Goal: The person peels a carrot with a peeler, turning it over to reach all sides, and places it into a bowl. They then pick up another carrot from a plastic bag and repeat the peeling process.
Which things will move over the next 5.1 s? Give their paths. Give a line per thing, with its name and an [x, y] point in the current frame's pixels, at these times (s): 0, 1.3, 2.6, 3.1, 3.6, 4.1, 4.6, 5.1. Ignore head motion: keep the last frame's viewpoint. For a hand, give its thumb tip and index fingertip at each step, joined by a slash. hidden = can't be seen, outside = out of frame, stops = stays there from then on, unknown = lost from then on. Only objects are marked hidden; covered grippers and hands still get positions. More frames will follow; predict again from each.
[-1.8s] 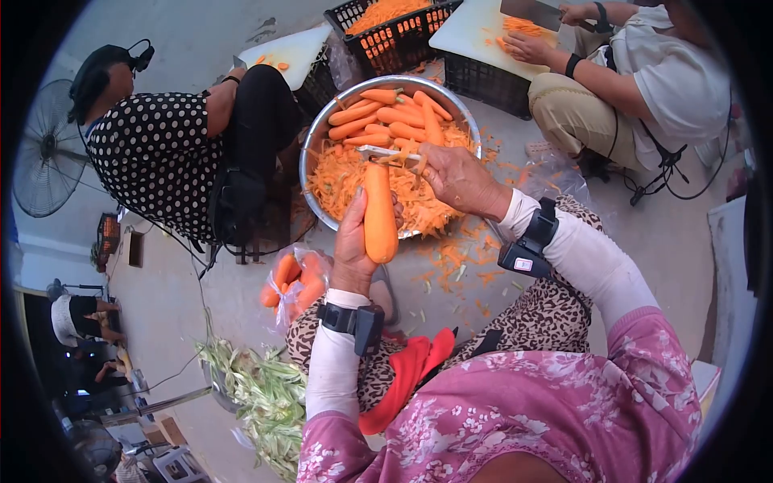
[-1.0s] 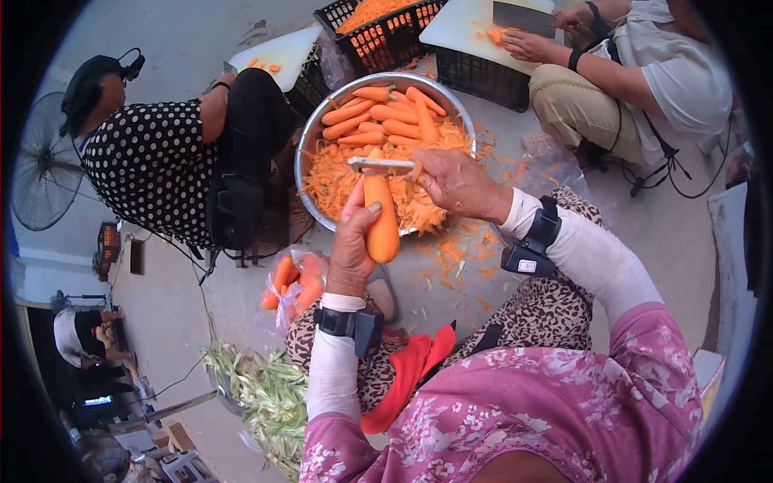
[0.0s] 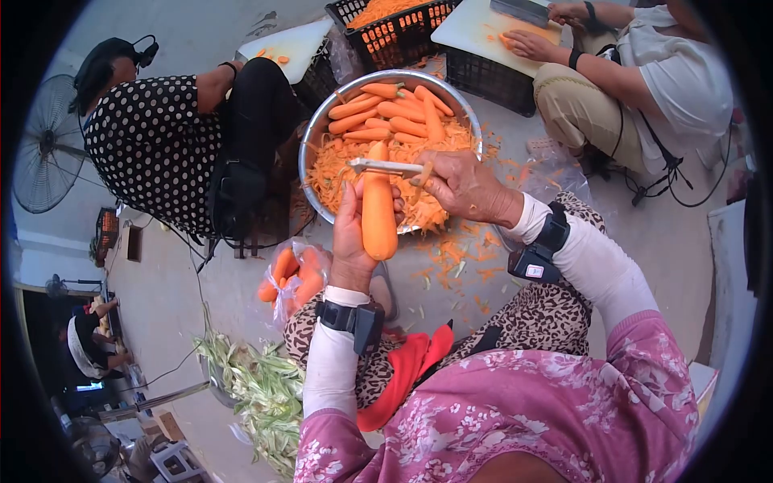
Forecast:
large orange carrot: [378, 203] [377, 203] [386, 208] [386, 214] [384, 218] [383, 212] [385, 210] [391, 211]
metal vegetable peeler: [389, 167] [383, 181] [386, 176] [415, 134] [408, 137] [390, 166] [409, 130] [411, 125]
left hand: [346, 183]/[381, 176] [348, 184]/[379, 175] [372, 193]/[386, 172] [379, 202]/[395, 175] [365, 195]/[399, 184] [362, 187]/[391, 180] [382, 195]/[386, 173] [381, 193]/[390, 171]
right hand: [422, 180]/[422, 172] [423, 190]/[423, 182] [427, 185]/[427, 178] [448, 149]/[449, 147] [441, 154]/[438, 147] [429, 178]/[426, 169] [442, 152]/[444, 148] [446, 143]/[444, 138]

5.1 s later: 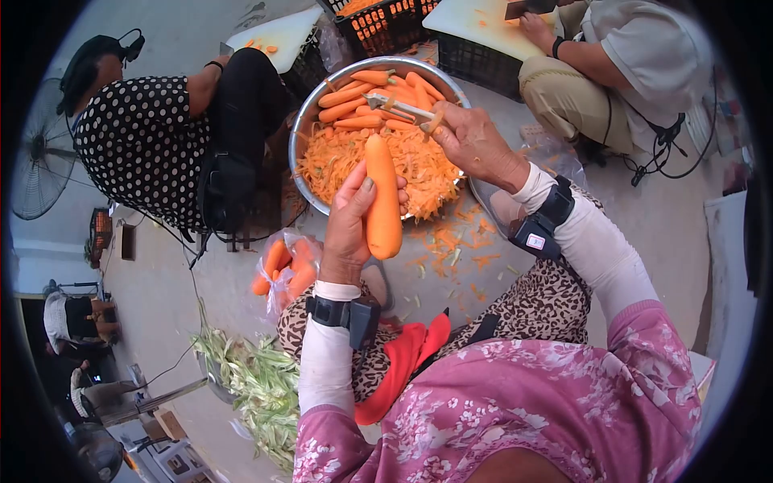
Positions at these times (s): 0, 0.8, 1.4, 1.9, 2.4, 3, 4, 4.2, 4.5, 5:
large orange carrot: [383, 198] [372, 206] [374, 199] [366, 197] [353, 197] [344, 191] [384, 220] [383, 221] [373, 200] [364, 203]
metal vegetable peeler: [402, 109] [385, 141] [390, 130] [387, 127] [379, 144] [361, 170] [374, 141] [376, 141] [373, 117] [369, 147]
left hand: [372, 179]/[382, 157] [353, 179]/[387, 160] [356, 175]/[386, 159] [341, 172]/[362, 166] [327, 176]/[341, 171] [320, 169]/[323, 159] [368, 187]/[396, 187] [369, 180]/[403, 171] [345, 166]/[378, 161] [340, 169]/[364, 158]
right hand: [439, 127]/[436, 121] [424, 154]/[425, 149] [420, 151]/[421, 152] [426, 151]/[421, 143] [414, 159]/[406, 147] [367, 208]/[367, 191] [408, 193]/[391, 172] [399, 188]/[387, 170] [395, 123]/[394, 139] [395, 160]/[393, 152]

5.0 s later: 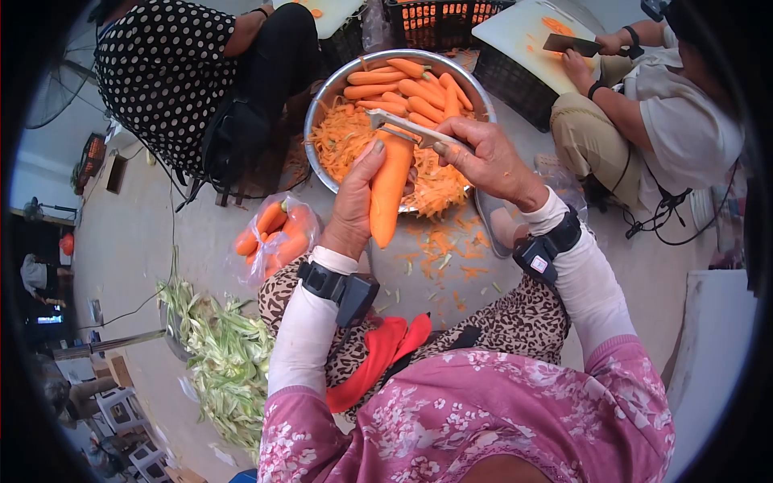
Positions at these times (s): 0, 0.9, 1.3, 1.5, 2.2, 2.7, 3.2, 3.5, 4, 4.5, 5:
large orange carrot: [389, 184] [389, 193] [399, 188] [402, 181] [404, 179] [396, 183] [401, 176] [403, 189] [399, 179] [404, 182] [404, 184]
metal vegetable peeler: [413, 129] [406, 138] [418, 130] [435, 138] [439, 118] [413, 139] [425, 116] [413, 134] [430, 112] [428, 116] [426, 123]
left hand: [376, 143]/[400, 139] [413, 161]/[404, 144] [421, 173]/[412, 154] [424, 175]/[413, 148] [424, 180]/[410, 158] [421, 175]/[407, 158] [411, 155]/[400, 134] [411, 158]/[409, 139] [395, 154]/[400, 135] [409, 164]/[410, 141] [411, 163]/[408, 142]
right hand: [437, 149]/[434, 141] [438, 157]/[433, 145] [447, 144]/[450, 137] [461, 148]/[465, 143] [460, 134]/[468, 131] [445, 156]/[449, 153] [449, 139]/[448, 130] [443, 155]/[443, 144] [453, 136]/[451, 125] [454, 139]/[454, 125] [451, 147]/[448, 134]

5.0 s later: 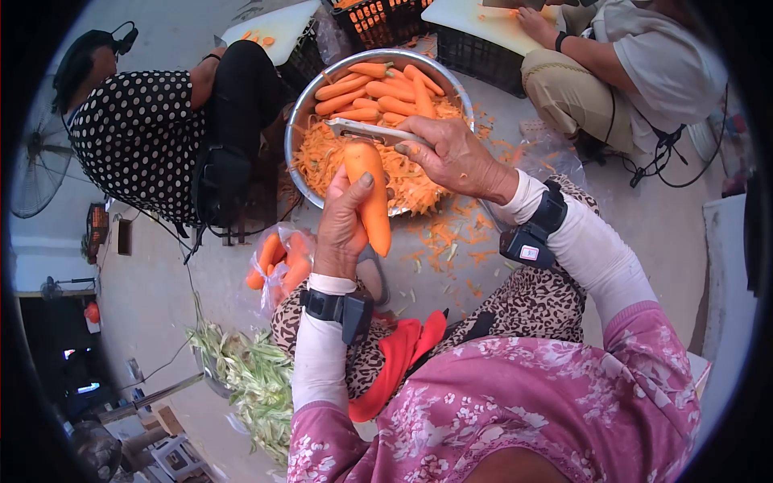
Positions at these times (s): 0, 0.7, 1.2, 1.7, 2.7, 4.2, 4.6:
metal vegetable peeler: [374, 132] [379, 121] [390, 123] [373, 150] [398, 111] [374, 145] [386, 112]
left hand: [370, 175]/[368, 152] [361, 179]/[373, 152] [368, 192]/[383, 152] [371, 176]/[374, 159] [365, 174]/[374, 152] [326, 163]/[362, 144] [332, 160]/[381, 149]
right hand: [405, 148]/[401, 136] [407, 140]/[404, 130] [419, 137]/[420, 130] [405, 158]/[407, 148] [424, 127]/[424, 120] [408, 162]/[409, 149] [417, 130]/[418, 122]

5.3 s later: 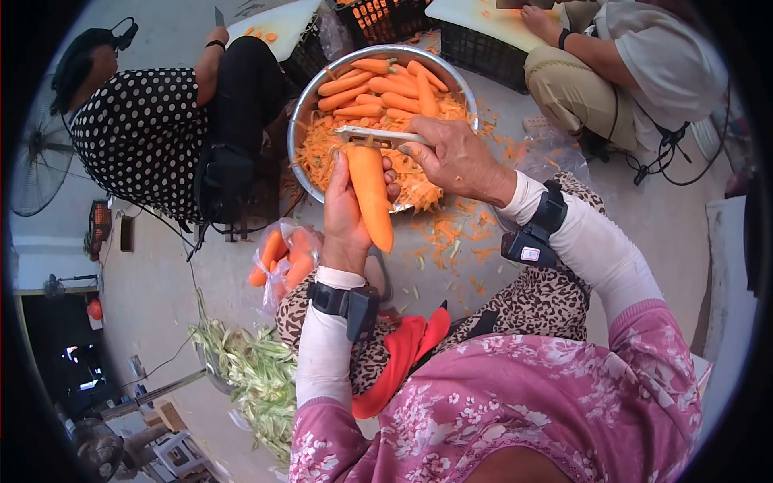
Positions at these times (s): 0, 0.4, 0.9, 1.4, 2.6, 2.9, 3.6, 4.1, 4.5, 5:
large orange carrot: [370, 194] [368, 192] [361, 190] [362, 187] [360, 187] [359, 190] [378, 184] [364, 183] [359, 184] [356, 177]
metal vegetable peeler: [379, 135] [376, 129] [382, 123] [364, 162] [355, 137] [354, 143] [379, 106] [387, 102] [370, 133] [354, 152]
left hand: [333, 153]/[375, 150] [337, 151]/[377, 148] [326, 153]/[366, 144] [327, 154]/[349, 140] [314, 156]/[353, 151] [313, 155]/[350, 147] [350, 145]/[372, 135] [326, 151]/[354, 143] [319, 154]/[346, 146] [325, 147]/[340, 138]
right hand: [412, 148]/[417, 138] [409, 141]/[419, 134] [394, 158]/[396, 143] [380, 197]/[382, 189] [415, 145]/[386, 127] [418, 141]/[386, 115] [386, 145]/[387, 139] [400, 134]/[400, 124] [375, 171]/[381, 163] [364, 185]/[368, 171]

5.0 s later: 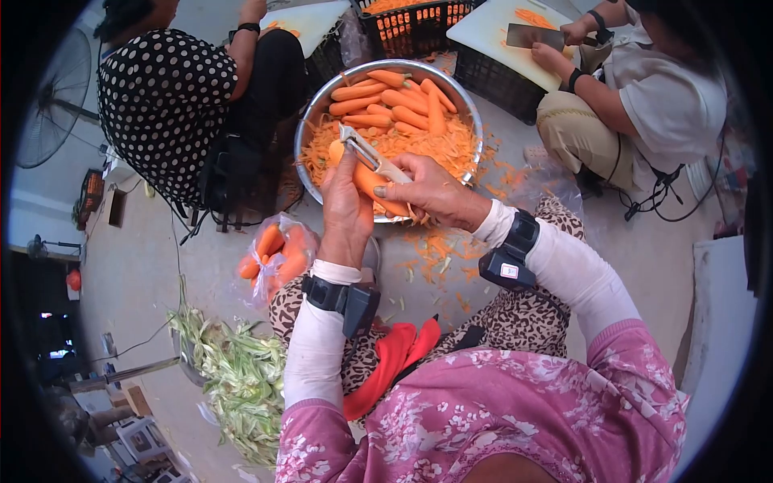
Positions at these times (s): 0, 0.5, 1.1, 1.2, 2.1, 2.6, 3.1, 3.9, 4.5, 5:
large orange carrot: [368, 181] [380, 167] [372, 178] [375, 179] [419, 223] [408, 235] [396, 224] [396, 217] stops
metal vegetable peeler: [372, 157] [384, 134] [374, 155] [376, 156] [429, 210] [414, 220] [409, 213] stops
left hand: [342, 149]/[357, 143] [377, 158]/[395, 168] [368, 162]/[386, 167] [372, 162]/[390, 169] [425, 207]/[438, 226] [407, 219]/[426, 233] [392, 210]/[418, 225] [393, 208]/[414, 216] stops
right hand: [379, 189]/[382, 178] [389, 163]/[393, 168] [389, 183]/[386, 175] [391, 185]/[388, 178] [427, 235]/[421, 238] [409, 248]/[407, 256] [401, 244]/[402, 250] [404, 238]/[401, 242] stops

